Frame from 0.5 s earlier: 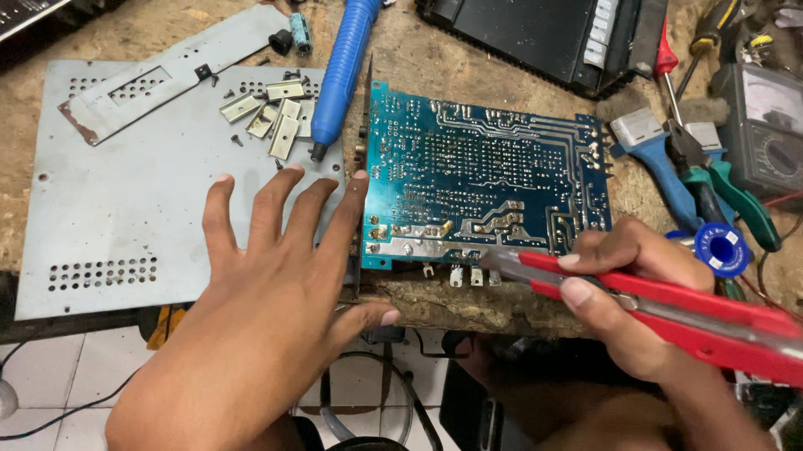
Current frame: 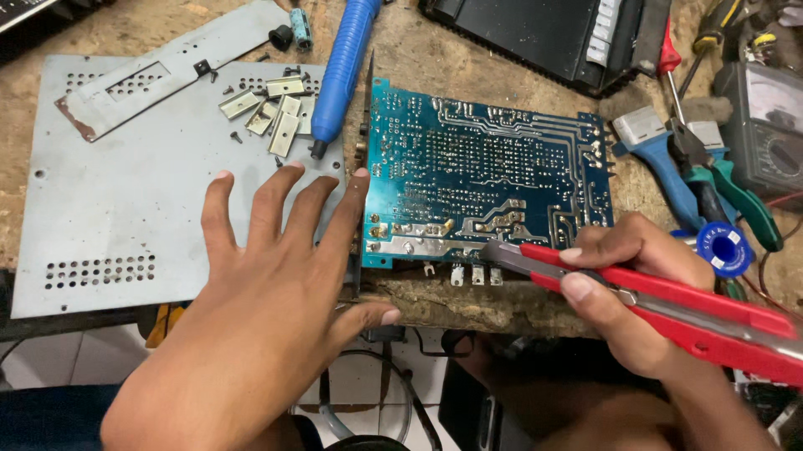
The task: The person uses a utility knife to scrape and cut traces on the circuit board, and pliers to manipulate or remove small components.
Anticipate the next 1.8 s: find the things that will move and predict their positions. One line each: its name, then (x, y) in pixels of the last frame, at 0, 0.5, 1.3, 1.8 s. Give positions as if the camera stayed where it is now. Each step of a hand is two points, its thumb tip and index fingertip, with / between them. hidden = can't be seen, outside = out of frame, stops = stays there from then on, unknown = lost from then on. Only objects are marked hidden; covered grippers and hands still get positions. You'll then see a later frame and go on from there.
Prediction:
red utility knife: (665, 309) (669, 311) (646, 312) (759, 238)
right hand: (573, 274)/(590, 274) (574, 276)/(594, 276) (559, 277)/(581, 278) (680, 204)/(723, 172)

